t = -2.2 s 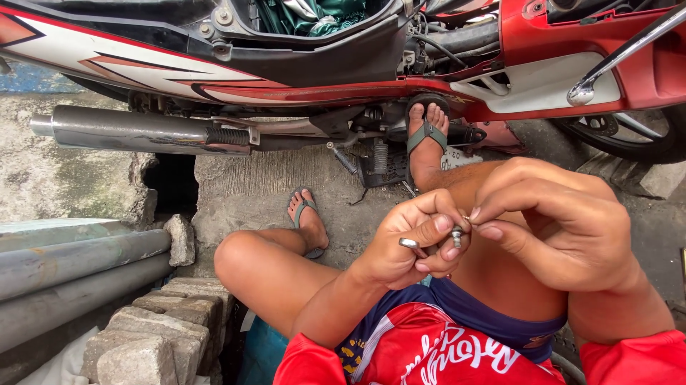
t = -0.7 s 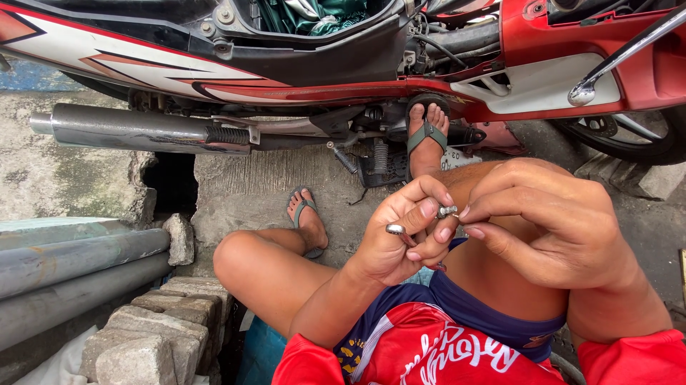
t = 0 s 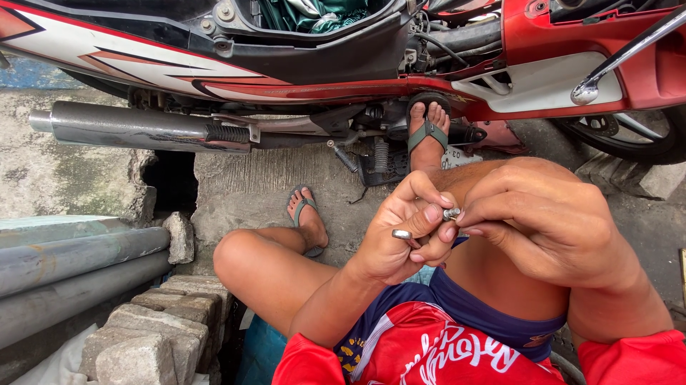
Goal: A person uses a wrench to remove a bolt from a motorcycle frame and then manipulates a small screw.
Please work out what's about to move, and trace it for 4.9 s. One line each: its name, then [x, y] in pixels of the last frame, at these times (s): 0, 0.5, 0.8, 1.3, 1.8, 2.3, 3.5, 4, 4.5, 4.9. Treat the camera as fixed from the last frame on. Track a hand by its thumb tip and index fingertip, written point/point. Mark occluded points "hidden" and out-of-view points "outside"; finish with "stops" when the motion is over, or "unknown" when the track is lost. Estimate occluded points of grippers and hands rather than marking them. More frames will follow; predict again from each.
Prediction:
small red-tinted combination wrench: [417, 247] [420, 250] [419, 249] [414, 244] [412, 237] [397, 228] [372, 215] [383, 218] [398, 230] [415, 245]
short silver bolt: [450, 214] [456, 220] [453, 218] [445, 211] [434, 193] [413, 179] [373, 173] [389, 178] [417, 199] [443, 222]
tiny brass-colored washer: [458, 219] [461, 221] [463, 222] [464, 216] [463, 205] [469, 201] [525, 176] [500, 193] [475, 209] hidden
left hand: [434, 208]/[438, 209] [438, 213]/[443, 214] [438, 210]/[449, 210] [433, 203]/[445, 203] [422, 189]/[431, 189] [401, 178]/[414, 174] [364, 173]/[372, 174] [380, 173]/[391, 177] [407, 191]/[413, 195] [437, 215]/[439, 215]
right hand: [468, 225]/[466, 221] [467, 228]/[465, 229] [472, 229]/[473, 226] [471, 211]/[461, 202] [472, 203]/[462, 201] [475, 197]/[480, 198] [508, 171]/[525, 160] [482, 199]/[482, 204] [480, 212]/[484, 214] [483, 222]/[475, 217]

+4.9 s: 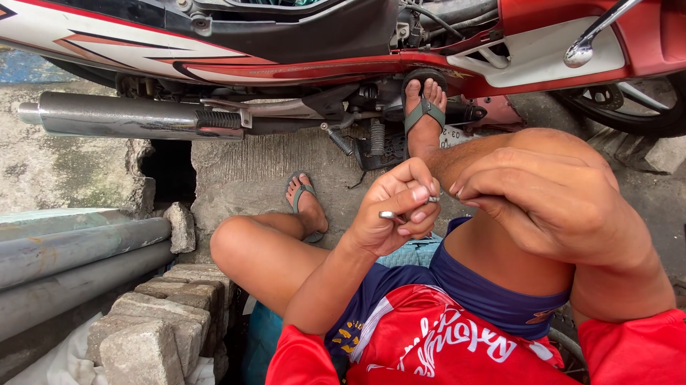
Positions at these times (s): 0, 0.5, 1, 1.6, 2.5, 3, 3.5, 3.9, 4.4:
small red-tinted combination wrench: [404, 224] [407, 226] [409, 235] [410, 247] [391, 203] [390, 209] [387, 208] [386, 207] [345, 188]
short silver bolt: [432, 199] [437, 203] hidden hidden [405, 162] [407, 163] [402, 164] [400, 167] [350, 151]
left hand: [426, 192]/[428, 192] [431, 197]/[431, 197] [437, 208]/[433, 209] [446, 231]/[434, 225] [394, 157]/[407, 157] [396, 166]/[411, 155] [391, 166]/[404, 158] [390, 164]/[401, 163] [341, 150]/[348, 145]
right hand: [469, 195]/[462, 191] [456, 201]/[453, 195] [457, 203]/[449, 197] [458, 221]/[444, 212] [464, 196]/[455, 190] [474, 177]/[460, 177] [468, 186]/[458, 182] [472, 190]/[466, 184] unknown

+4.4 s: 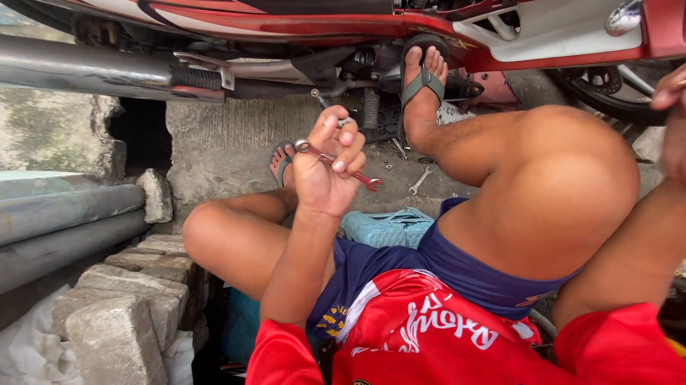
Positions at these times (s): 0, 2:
small red-tinted combination wrench: [337, 164] [354, 202]
short silver bolt: [344, 122] [348, 166]
left hand: [334, 121]/[342, 116] [341, 168]/[350, 159]

